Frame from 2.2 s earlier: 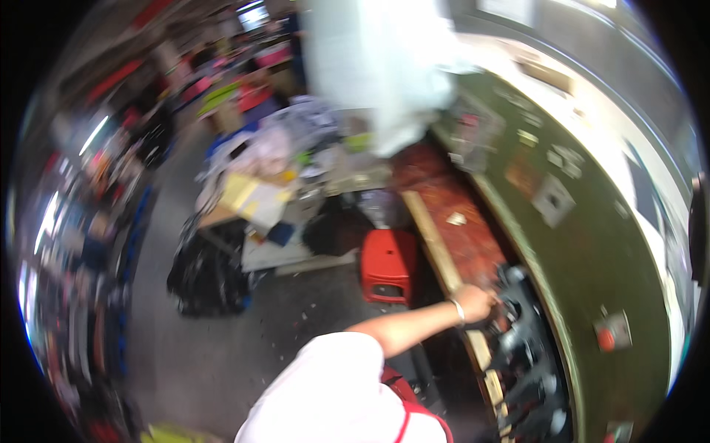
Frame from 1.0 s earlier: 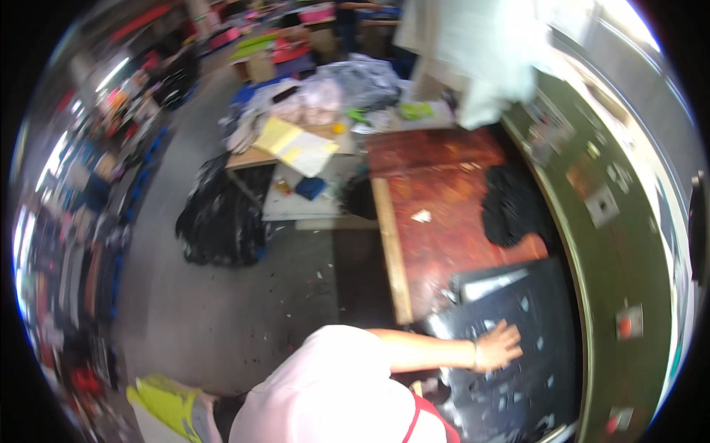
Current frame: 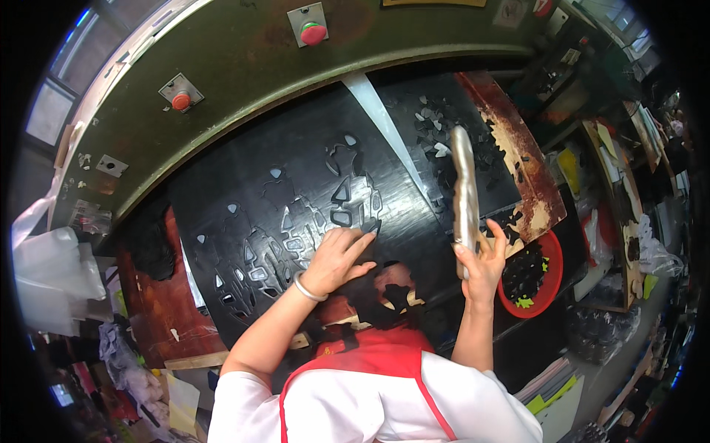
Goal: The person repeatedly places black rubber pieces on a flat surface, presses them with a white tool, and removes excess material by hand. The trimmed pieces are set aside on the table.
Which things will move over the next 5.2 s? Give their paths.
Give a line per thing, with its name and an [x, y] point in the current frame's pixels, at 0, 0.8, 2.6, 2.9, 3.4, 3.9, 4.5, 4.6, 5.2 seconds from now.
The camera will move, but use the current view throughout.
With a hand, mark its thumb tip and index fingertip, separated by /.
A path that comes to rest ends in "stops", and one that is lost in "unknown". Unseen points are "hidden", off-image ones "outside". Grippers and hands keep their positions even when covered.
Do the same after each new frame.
white sole-shaped cutting die: [465, 197] [395, 176] stops
large black rubber sheet: [305, 205] [298, 209] [260, 232] [267, 227] [275, 226] [254, 246] [263, 234] [265, 232] [264, 242]
bunch of black perforated rubber cutouts: [355, 194] [354, 210] [301, 254] [303, 249] [201, 169] [215, 279] [244, 271] [233, 258] [137, 250]
left hand: [368, 267]/[370, 236] [339, 231]/[349, 225] [299, 247]/[309, 243] [300, 244]/[312, 245] [152, 143]/[170, 137] [274, 303]/[271, 288] [257, 264]/[267, 262] [239, 248]/[249, 247] [178, 265]/[176, 255]
right hand: [456, 248]/[486, 220] [353, 250]/[350, 251] [331, 275]/[341, 276] [305, 260]/[318, 268] [322, 265]/[325, 273] [302, 251]/[301, 288] [268, 288]/[288, 293] [273, 288]/[287, 292] [262, 312]/[266, 310]

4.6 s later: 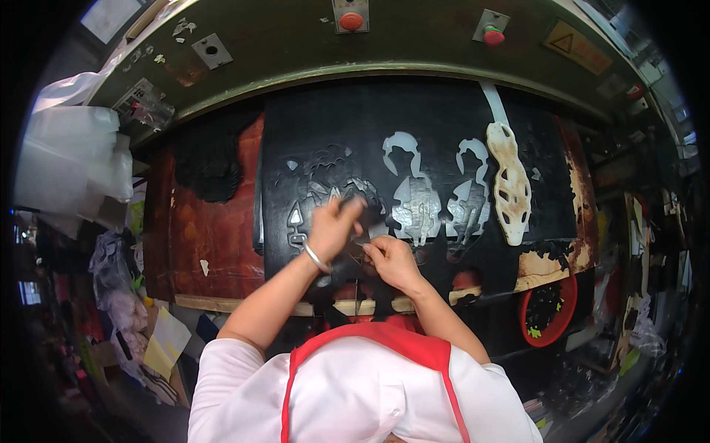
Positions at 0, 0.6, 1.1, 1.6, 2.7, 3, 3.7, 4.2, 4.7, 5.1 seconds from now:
white sole-shaped cutting die: [509, 182] [509, 182] [509, 182] [509, 182] [509, 182] [509, 182] [509, 182] [511, 176] [541, 206] [556, 220]
large black rubber sheet: [380, 186] [379, 195] [368, 188] [367, 185] [381, 178] [385, 172] [383, 178] [390, 188] [403, 178] [394, 186]
bunch of black perforated rubber cutouts: [353, 199] [262, 137] [299, 224] [304, 221] [167, 157] [110, 171] [199, 226] [203, 221] stops
left hand: [350, 192]/[356, 195] [288, 184]/[294, 171] [297, 229]/[305, 220] [293, 218]/[305, 209] [110, 172]/[128, 158] [50, 183]/[65, 168] [237, 240]/[233, 227] [310, 175]/[304, 153] [290, 207]/[282, 184] [309, 219]/[304, 191]
right hand: [361, 245]/[372, 254] [344, 267]/[346, 267] [345, 269]/[347, 267] [300, 248]/[323, 241] [356, 232]/[363, 241] [353, 234]/[364, 243] [483, 223]/[488, 231] [498, 222]/[522, 197] [556, 236]/[549, 205] [574, 246]/[555, 222]

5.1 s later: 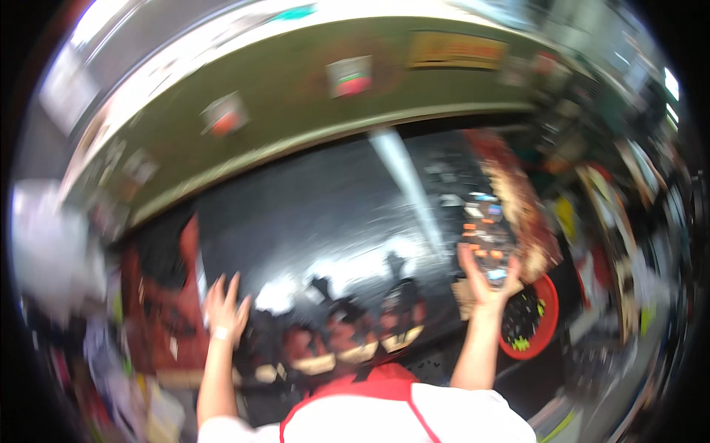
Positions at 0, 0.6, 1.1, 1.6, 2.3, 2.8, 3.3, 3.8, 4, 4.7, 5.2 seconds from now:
white sole-shaped cutting die: [487, 237] [272, 232] [254, 216] [254, 216] [254, 216] [253, 212] [275, 208] [268, 202] [262, 192] stops
large black rubber sheet: [316, 255] [310, 243] [308, 243] [311, 207] [304, 191] [315, 224] [311, 242] [313, 243] [309, 228] [308, 207] [306, 228]
worn red-brown wooden sliding board: [338, 255] [338, 255] [254, 261] [281, 219] [254, 219] [252, 260] [272, 260] [277, 253] [283, 237] [278, 211] [291, 237]
left hand: [244, 300]/[235, 278] [241, 291]/[221, 273] [232, 274]/[217, 255] [224, 264]/[223, 274] [231, 253]/[234, 263] [247, 309]/[250, 319] [246, 344]/[250, 350] [235, 314]/[236, 320] [226, 286]/[226, 294] [212, 244]/[214, 256] [218, 289]/[220, 293]
right hand: [513, 257]/[486, 240] [260, 280]/[271, 233] [257, 242]/[272, 204] [352, 87]/[398, 77] [430, 181]/[442, 189] [252, 257]/[249, 211] [271, 260]/[282, 209] [271, 232]/[283, 181] [331, 116]/[370, 100] [410, 166]/[421, 166] [369, 178]/[380, 163]

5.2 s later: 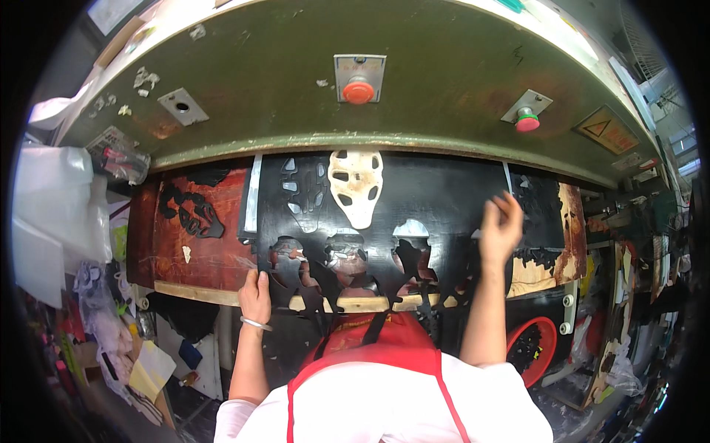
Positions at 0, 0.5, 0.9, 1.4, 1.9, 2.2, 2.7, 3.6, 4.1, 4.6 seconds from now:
white sole-shaped cutting die: [356, 181] [367, 223] [441, 240] [403, 189] [403, 168] [403, 168] [403, 168] [403, 168] [468, 226] [544, 297]
large black rubber sheet: [379, 221] [382, 244] [380, 250] [379, 239] [368, 208] [371, 201] [386, 211] [376, 261] [367, 254] [382, 249]
worn red-brown wooden sliding board: [366, 233] [354, 252] [357, 262] [362, 246] [368, 216] [372, 212] [380, 220] [366, 265] stops
left hand: [262, 272]/[261, 273] [270, 333]/[274, 334] [270, 338]/[274, 340] [266, 300]/[268, 303] [262, 222]/[259, 229] [256, 217]/[256, 228] [253, 261]/[256, 267] [293, 268]/[294, 261] [294, 272]/[291, 251] [288, 267]/[287, 245]
right hand: [481, 209]/[496, 197] [370, 280]/[400, 226] [433, 302]/[470, 253] [398, 231]/[428, 183] [483, 121]/[539, 128] [500, 181]/[531, 180] [503, 240]/[512, 239] [409, 318]/[433, 281] [470, 279]/[490, 253] [557, 322]/[544, 298]

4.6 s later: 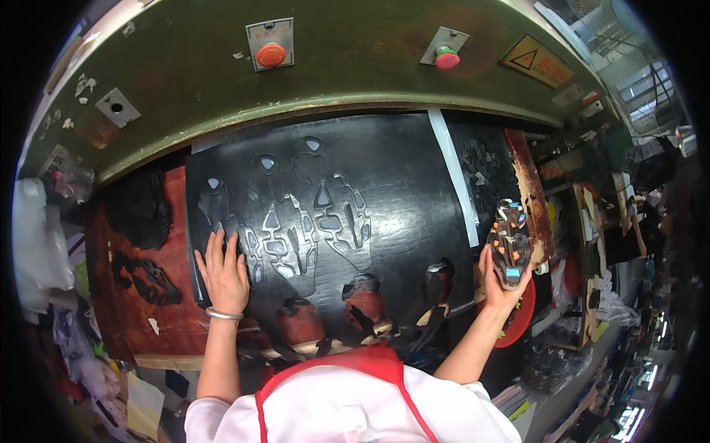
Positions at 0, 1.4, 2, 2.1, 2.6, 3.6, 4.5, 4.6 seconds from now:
white sole-shaped cutting die: [509, 241] [366, 142] [366, 142] [366, 142] [366, 142] [457, 185] [395, 199] [395, 197]
large black rubber sheet: [327, 221] [306, 182] [306, 160] [305, 163] [317, 204] [330, 228] [313, 218] [310, 216]
worn red-brown wooden sliding board: [327, 233] [321, 206] [314, 198] [312, 194] [325, 212] [334, 229] stops
left hand: [238, 259]/[233, 235] [194, 226]/[194, 231] [192, 215]/[195, 228] [194, 220]/[198, 233] [185, 260]/[179, 255] [239, 274]/[224, 251] [225, 271]/[210, 250] [224, 271]/[209, 249]
right hand: [529, 262]/[509, 242] [415, 86]/[470, 73] [437, 157]/[445, 161] [438, 164]/[442, 172] [421, 198]/[446, 174] [454, 244]/[482, 210] [410, 255]/[440, 233] [409, 254]/[440, 232]

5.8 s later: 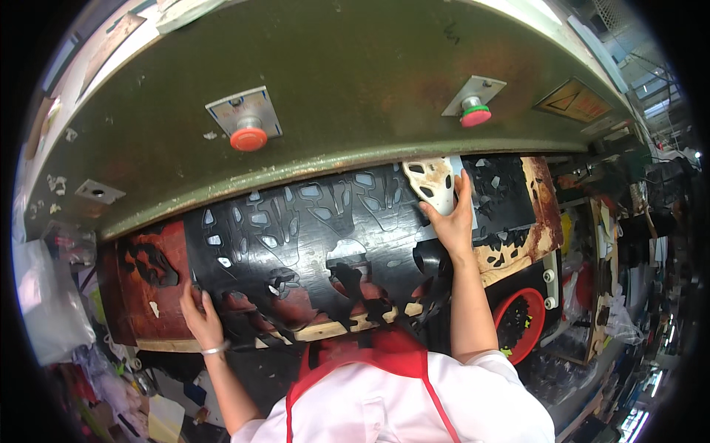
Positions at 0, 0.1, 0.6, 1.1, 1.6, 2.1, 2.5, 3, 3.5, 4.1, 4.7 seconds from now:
white sole-shaped cutting die: [430, 181] [433, 188] [443, 217] [443, 217] [445, 254] [494, 297] [543, 317] [526, 318] [526, 328] stops
large black rubber sheet: [316, 238] [319, 246] [318, 274] [341, 271] [345, 301] [361, 324] [366, 329] [374, 335] [381, 345] [375, 341] [364, 342]
worn red-brown wooden sliding board: [333, 249] [333, 252] [338, 267] [350, 249] [390, 304] stops
black perforated rubber cutout: hidden hidden hidden hidden hidden hidden [441, 302] [441, 302] [439, 308] [419, 303] [332, 157]
left hand: [204, 293]/[192, 280] [213, 304]/[203, 294] [212, 299]/[206, 292] [209, 307]/[215, 309] [205, 339]/[191, 331] [313, 345]/[308, 323] [308, 353]/[300, 332] [440, 353]/[462, 333] [444, 339]/[448, 330] [433, 303]/[428, 320] [414, 234]/[423, 187]
right hand: [426, 204]/[466, 172] [443, 193]/[489, 169] [456, 186]/[519, 170] [460, 251]/[460, 256] [431, 296]/[460, 255] [493, 326]/[505, 287] [522, 332]/[544, 321] [497, 336]/[524, 326] [470, 347]/[478, 346] [439, 328]/[437, 335] [445, 346]/[448, 347]

